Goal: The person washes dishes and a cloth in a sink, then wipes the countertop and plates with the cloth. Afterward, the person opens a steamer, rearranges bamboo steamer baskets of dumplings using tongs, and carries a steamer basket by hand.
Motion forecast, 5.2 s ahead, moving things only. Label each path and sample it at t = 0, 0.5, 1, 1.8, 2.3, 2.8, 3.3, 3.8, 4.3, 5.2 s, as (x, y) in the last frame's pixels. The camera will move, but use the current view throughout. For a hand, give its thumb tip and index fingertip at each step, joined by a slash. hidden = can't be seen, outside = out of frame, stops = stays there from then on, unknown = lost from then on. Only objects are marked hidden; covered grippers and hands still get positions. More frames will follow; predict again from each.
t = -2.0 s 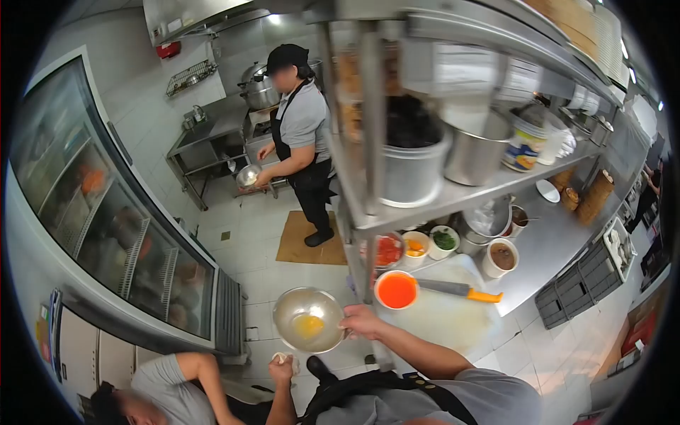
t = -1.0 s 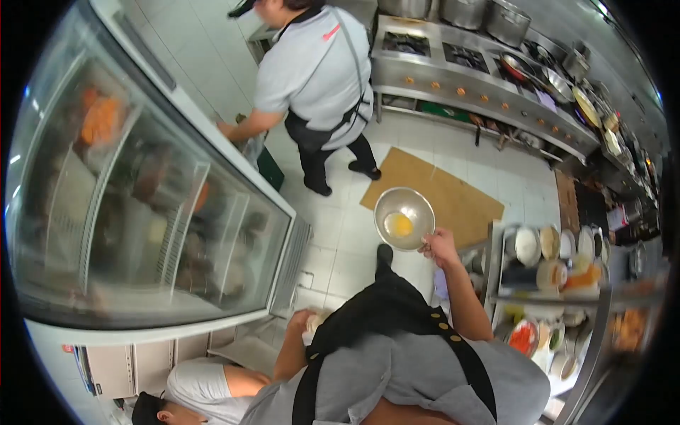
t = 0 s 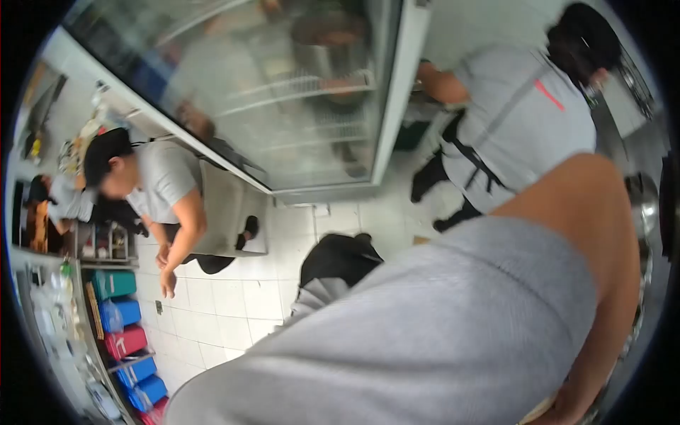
small steel mixing bowl: (464, 300) (455, 283) (488, 173) (544, 78) (568, 77) (581, 92) stops
cream cleaning cloth: (418, 258) (402, 242) (444, 175) (527, 77) (559, 74) (573, 91) (571, 89) (574, 88) (569, 82) (573, 88)
left hand: (503, 411)/(517, 391) (431, 249)/(422, 241) (467, 161)/(461, 163) (533, 72)/(532, 74) (561, 70)/(560, 72) (576, 87)/(573, 87) (576, 88)/(574, 87) (578, 86)/(577, 87) (574, 81)/(572, 82) (577, 87)/(575, 88)
right hand: (455, 314)/(453, 311) (453, 307)/(453, 304) (498, 199)/(498, 199) (574, 106)/(576, 108) (588, 92)/(590, 96) (576, 96)/(577, 97) (579, 98)/(579, 98) (578, 90)/(577, 90) (575, 96)/(575, 94) (577, 87)/(577, 87)

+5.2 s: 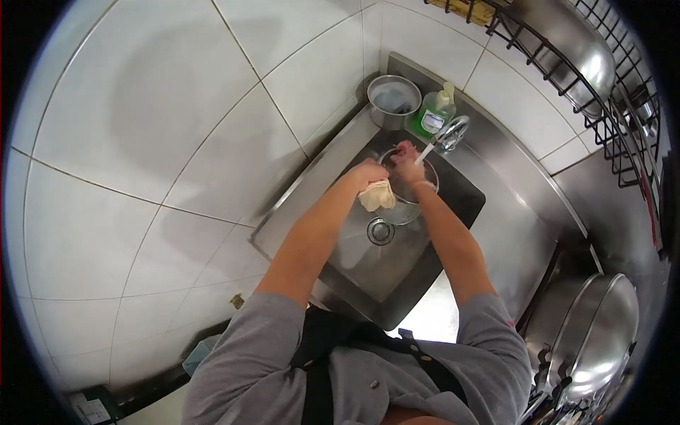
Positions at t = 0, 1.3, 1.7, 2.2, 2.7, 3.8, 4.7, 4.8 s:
small steel mixing bowl: (408, 176) (417, 172) (481, 245) (487, 255) stops
cream cleaning cloth: (377, 195) (413, 198) (418, 178) hidden hidden (403, 186) (407, 180) (415, 186)
left hand: (388, 176)/(385, 177) (410, 180)/(414, 182) (437, 160)/(435, 155) (422, 153)/(428, 161) (434, 165)/(431, 157) (408, 175)/(415, 171) (407, 139)/(405, 131) (413, 142)/(409, 141)
right hand: (390, 157)/(391, 152) (436, 197)/(451, 167) (478, 264)/(484, 266) (425, 157)/(428, 160) (442, 170)/(421, 153) (419, 165)/(424, 171) (417, 166)/(422, 167) (417, 163)/(421, 163)

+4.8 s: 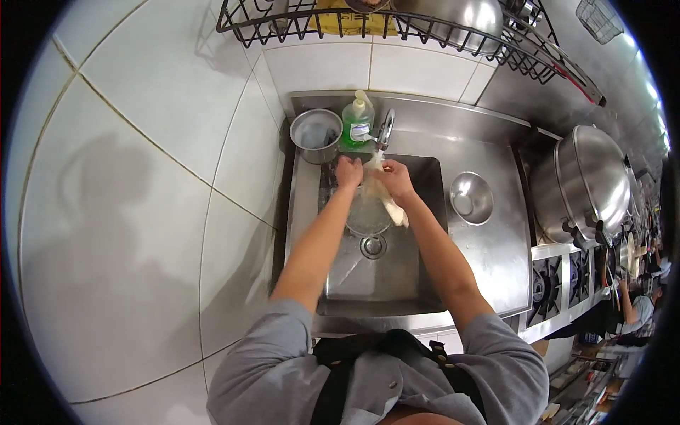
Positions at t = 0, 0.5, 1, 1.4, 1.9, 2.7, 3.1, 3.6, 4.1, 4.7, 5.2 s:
small steel mixing bowl: (472, 199) (472, 199) (472, 199) (472, 199) (472, 199) (457, 188) (375, 189) (383, 195) (375, 209) (360, 213) (397, 265)
cream cleaning cloth: (385, 191) (380, 181) (387, 176) hidden hidden (350, 282) (359, 227) (364, 225) (342, 230) (331, 233) (362, 284)
left hand: (358, 157)/(353, 159) (365, 162)/(364, 167) (384, 156)/(379, 157) (399, 217)/(389, 222) (400, 234)/(395, 242) (358, 259)/(354, 262) (356, 205)/(357, 208) (356, 200)/(356, 203) (347, 208)/(346, 210) (337, 211)/(332, 212) (374, 264)/(368, 261)
right hand: (376, 172)/(378, 170) (387, 161)/(379, 165) (396, 158)/(377, 159) (395, 208)/(376, 214) (404, 252)/(395, 263) (453, 204)/(445, 206) (381, 209)/(382, 215) (361, 202)/(360, 199) (367, 188)/(360, 180) (382, 178)/(382, 163) (406, 245)/(404, 250)

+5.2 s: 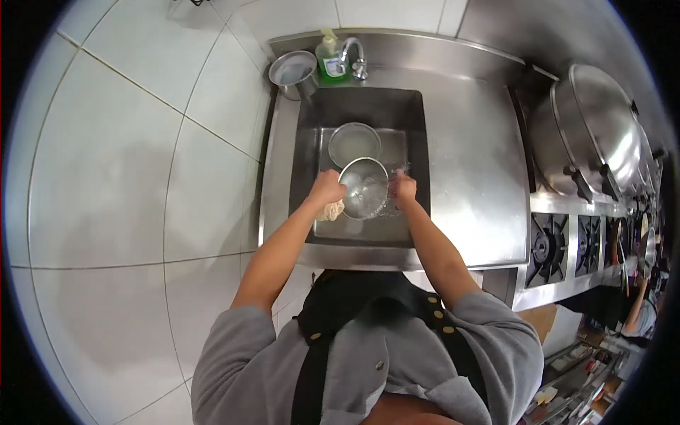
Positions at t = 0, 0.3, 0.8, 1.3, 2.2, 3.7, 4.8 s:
small steel mixing bowl: (362, 188) (385, 196) (271, 123) (445, 303) outside outside outside
cream cleaning cloth: (330, 209) (310, 201) (259, 182) (386, 289) (544, 274) (471, 99) (463, 391)
left hand: (342, 188)/(338, 186) (354, 198)/(356, 191) (251, 154)/(249, 151) (411, 278)/(401, 270) (561, 262)/(576, 249) (464, 104)/(461, 92) (457, 394)/(458, 386)
right hand: (389, 179)/(387, 184) (385, 208)/(387, 210) (386, 182)/(384, 167) (443, 309)/(451, 299) (406, 411)/(407, 416) (387, 424)/(384, 423) outside

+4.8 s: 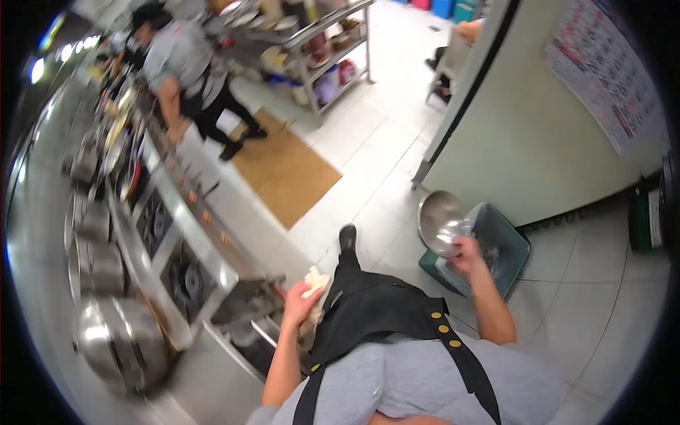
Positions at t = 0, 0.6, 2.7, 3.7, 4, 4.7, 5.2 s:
small steel mixing bowl: (444, 223) (541, 236) (498, 262) (407, 22) outside outside outside
cream cleaning cloth: (314, 282) (507, 215) (449, 179) (390, 18) (393, 3) outside outside
left hand: (322, 289)/(316, 292) (520, 206)/(516, 208) (460, 170)/(464, 174) (396, 12)/(402, 15) outside outside outside
right hand: (455, 240)/(450, 236) (518, 232)/(521, 213) (485, 264)/(498, 267) (409, 24)/(408, 24) outside outside outside

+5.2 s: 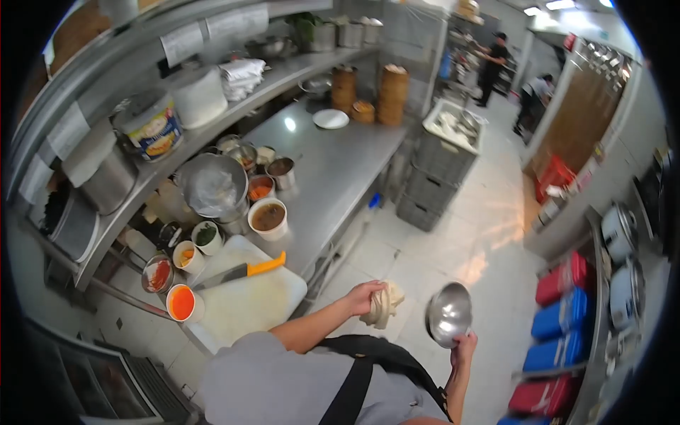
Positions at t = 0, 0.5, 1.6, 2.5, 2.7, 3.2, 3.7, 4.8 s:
small steel mixing bowl: (448, 314) (335, 68) (274, 44) stops
cream cleaning cloth: (382, 304) (355, 233) (345, 134) (406, 143) (376, 159) (354, 186) (316, 240) (371, 142)
white oval plate: hidden hidden hidden hidden (305, 271) (318, 272) (333, 274) (333, 136)
left hand: (386, 283)/(394, 285) (341, 219)/(348, 216) (337, 133)/(328, 132) (380, 259)/(385, 263) (333, 261)/(336, 264) (304, 268)/(304, 275) (346, 286)/(348, 290) (338, 148)/(335, 149)
right hand: (453, 336)/(454, 329) (363, 66)/(356, 65) (348, 124)/(343, 123) (395, 131)/(396, 129) (357, 150)/(356, 155) (330, 182)/(329, 179) (318, 242)/(304, 240) (343, 126)/(339, 123)

